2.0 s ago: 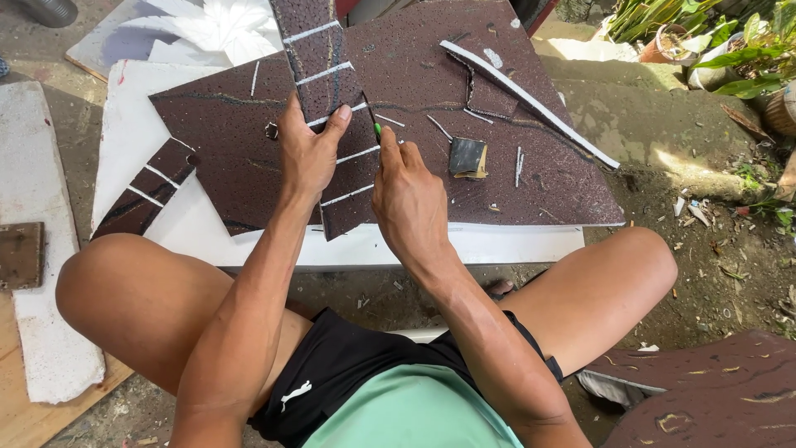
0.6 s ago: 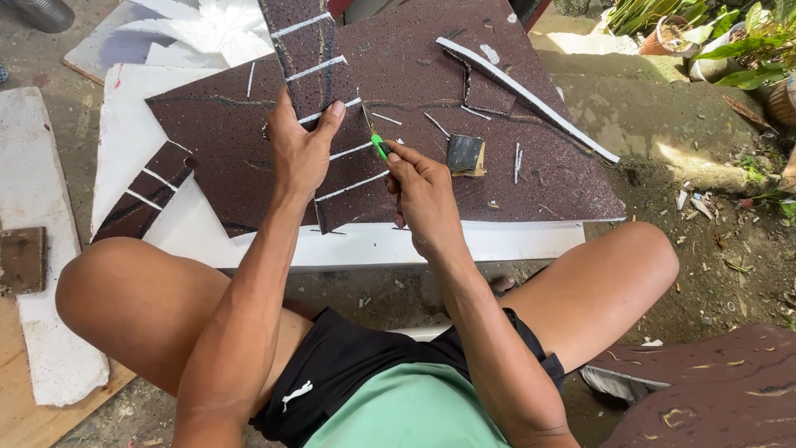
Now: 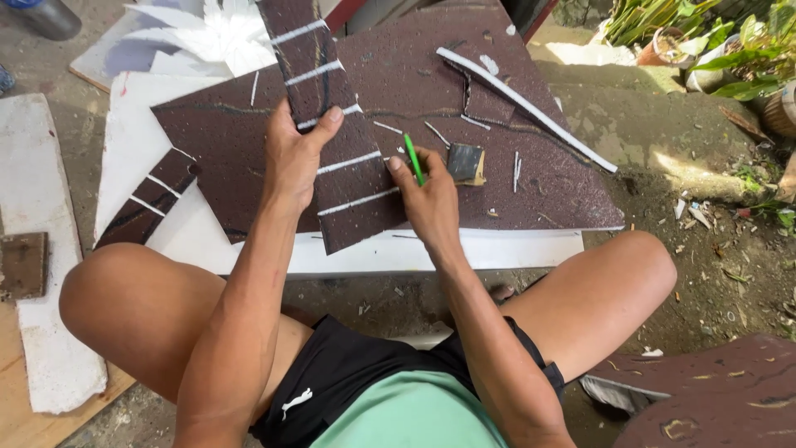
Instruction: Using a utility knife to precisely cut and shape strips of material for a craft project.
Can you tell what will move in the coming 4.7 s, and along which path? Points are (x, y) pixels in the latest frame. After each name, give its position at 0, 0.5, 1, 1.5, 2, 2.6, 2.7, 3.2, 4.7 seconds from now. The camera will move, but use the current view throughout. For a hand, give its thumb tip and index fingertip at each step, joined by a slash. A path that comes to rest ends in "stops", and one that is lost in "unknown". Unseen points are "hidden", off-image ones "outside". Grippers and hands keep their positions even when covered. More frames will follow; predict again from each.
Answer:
brown foam strip with white grooves: (320, 90) (323, 93) (315, 77) (310, 78) (307, 77) (314, 80) stops
green utility knife: (410, 152) (397, 114) (409, 132) (383, 152) (379, 150) (380, 157) (376, 151) (394, 167) (397, 110)
left hand: (343, 111)/(328, 106) (350, 124)/(336, 117) (354, 124)/(332, 117) (345, 119)/(326, 107) (340, 115)/(321, 105) (340, 123)/(327, 102) (345, 124)/(331, 108) (341, 120)/(326, 102) (352, 124)/(330, 110)
right hand: (387, 164)/(404, 156) (390, 121)/(376, 126) (411, 154)/(414, 132) (393, 175)/(386, 154) (391, 173)/(384, 152) (385, 177)/(385, 162) (384, 167)/(384, 151) (411, 179)/(396, 164) (388, 126)/(395, 117)

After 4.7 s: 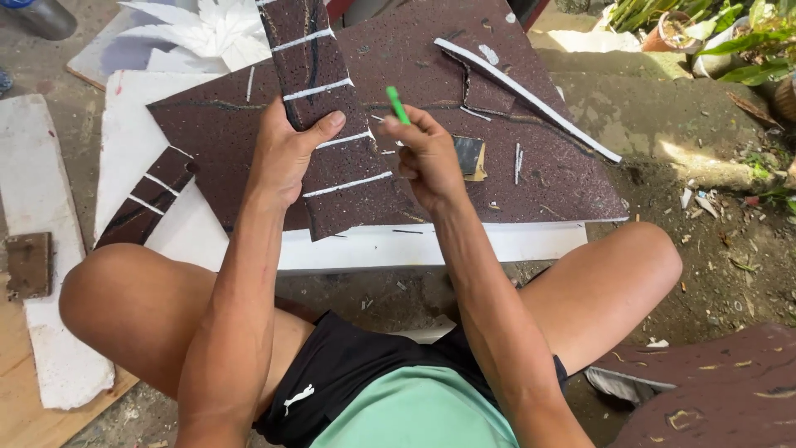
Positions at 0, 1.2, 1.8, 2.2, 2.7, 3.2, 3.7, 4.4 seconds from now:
brown foam strip with white grooves: (313, 71) (300, 63) (342, 35) (310, 38) (313, 42) (327, 41) (317, 39) (317, 38)
green utility knife: (397, 103) (421, 147) (421, 136) (406, 150) (392, 150) (397, 152) (406, 156) (407, 159)
left hand: (350, 118)/(328, 104) (331, 110)/(316, 97) (378, 152)/(362, 131) (353, 131)/(331, 115) (350, 133)/(330, 115) (351, 137)/(334, 116) (345, 129)/(329, 109) (344, 130)/(329, 109)
right hand: (388, 120)/(395, 111) (417, 165)/(412, 159) (408, 155)/(406, 142) (412, 167)/(412, 145) (402, 167)/(397, 151) (408, 170)/(403, 162) (421, 174)/(409, 163) (424, 172)/(410, 162)

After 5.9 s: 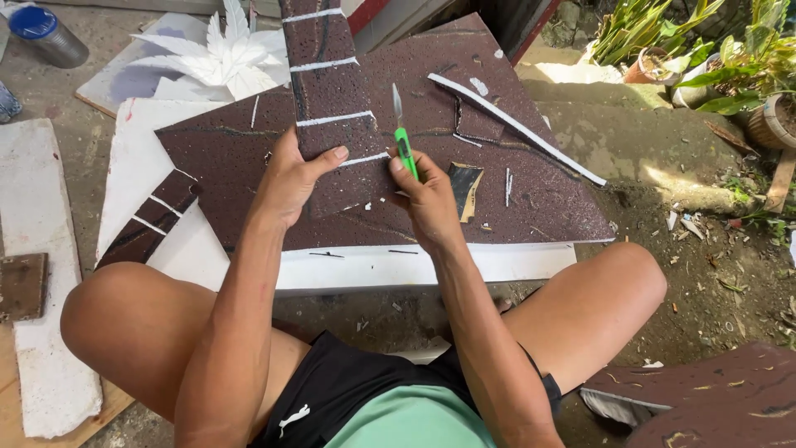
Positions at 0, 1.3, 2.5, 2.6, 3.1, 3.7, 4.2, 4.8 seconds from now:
brown foam strip with white grooves: (323, 62) (430, 60) (411, 129) stops
green utility knife: (403, 144) (430, 144) (367, 150) (370, 151) (369, 153) (364, 149) (367, 146) (372, 159)
left hand: (354, 153)/(337, 136) (357, 139)/(353, 131) (341, 154)/(338, 147) stops
right hand: (395, 161)/(389, 157) (407, 155)/(418, 134) (378, 165)/(374, 154) (379, 166)/(376, 156) (380, 170)/(375, 157) (375, 163)/(368, 152) (382, 177)/(372, 147) (387, 182)/(371, 147)

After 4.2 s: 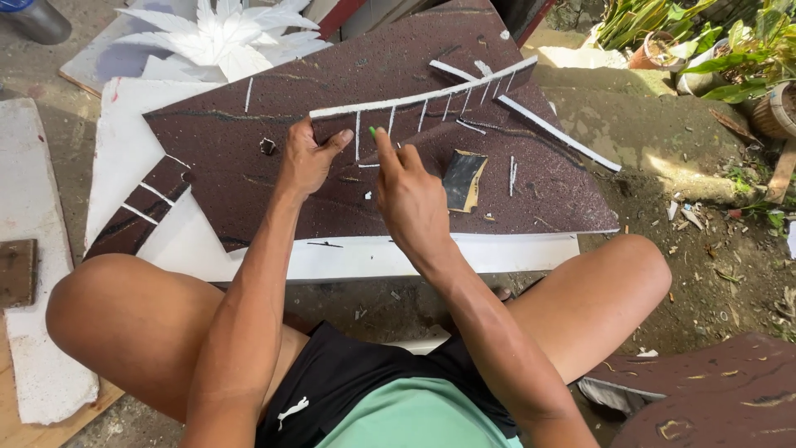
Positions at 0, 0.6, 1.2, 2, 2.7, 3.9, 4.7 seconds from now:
brown foam strip with white grooves: (420, 115) (421, 117) (419, 115) (437, 78) (391, 127) (381, 129) (382, 125)
green utility knife: (373, 132) (378, 146) (376, 139) (415, 119) (374, 155) (360, 144) (378, 141)
left hand: (347, 139)/(344, 130) (347, 140)/(343, 129) (349, 140)/(345, 128) (346, 139)/(318, 101) (321, 151)/(322, 132) (325, 134)/(314, 134) (325, 130)/(314, 134)
right hand: (388, 164)/(379, 133) (393, 170)/(376, 133) (391, 159)/(376, 125) (416, 134)/(410, 123) (385, 173)/(379, 156) (376, 161)/(368, 147) (386, 168)/(381, 145)

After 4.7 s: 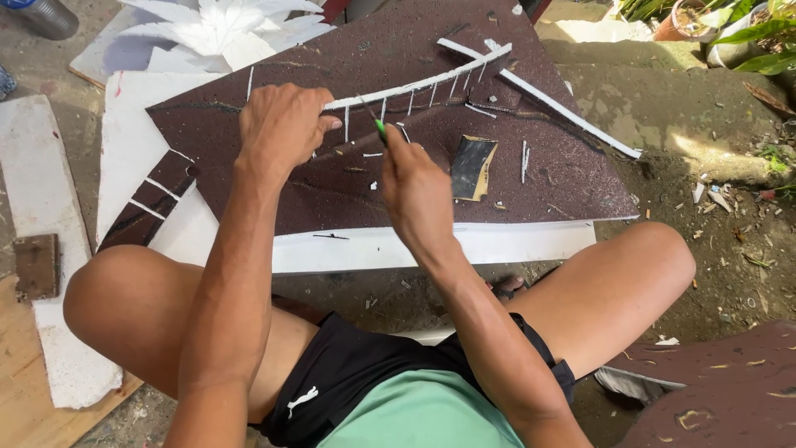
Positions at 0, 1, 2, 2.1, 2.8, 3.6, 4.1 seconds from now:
brown foam strip with white grooves: (386, 111) (383, 112) (371, 95) (360, 109) (350, 137) stops
green utility knife: (381, 128) (363, 134) (408, 125) (405, 133) (375, 149) (363, 140) (381, 153)
left hand: (327, 118)/(316, 122) (327, 117)/(316, 123) (319, 135)/(319, 121) (315, 134)/(315, 130) (330, 137)/(316, 145) stops
right hand: (389, 156)/(384, 132) (382, 163)/(365, 125) (402, 146)/(398, 129) (401, 153)/(400, 133) (386, 167)/(380, 151) (376, 157)/(370, 144) (393, 171)/(388, 157)

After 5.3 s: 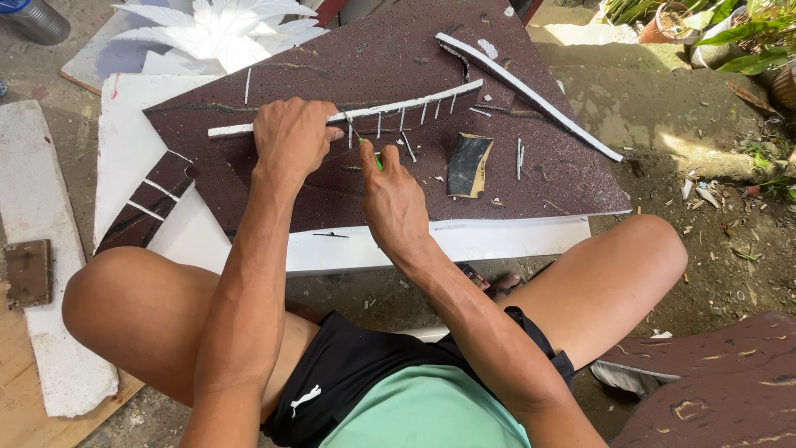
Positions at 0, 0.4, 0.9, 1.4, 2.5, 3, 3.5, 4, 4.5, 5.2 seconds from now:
brown foam strip with white grooves: (350, 132) (349, 133) (348, 103) (359, 84) (338, 144) (338, 146) (337, 144) (338, 142) (338, 143) (356, 112)
green utility knife: (369, 151) (370, 150) (442, 106) (389, 112) (382, 147) (377, 147) (394, 145) (382, 155) (376, 150) (449, 122)
left hand: (332, 128)/(320, 135) (330, 128)/(322, 136) (323, 108)/(321, 88) (347, 111)/(344, 96) (348, 141)/(341, 142) (348, 141)/(340, 148) (347, 140)/(340, 143) (348, 139)/(343, 140) (349, 138)/(343, 140) (352, 105)/(349, 98)
right hand: (387, 175)/(367, 144) (386, 173)/(369, 146) (432, 127)/(427, 120) (387, 134)/(376, 121) (392, 165)/(385, 150) (392, 159)/(386, 149) (407, 168)/(401, 150) (396, 182)/(382, 150) (391, 178)/(377, 144) (447, 142)/(444, 130)

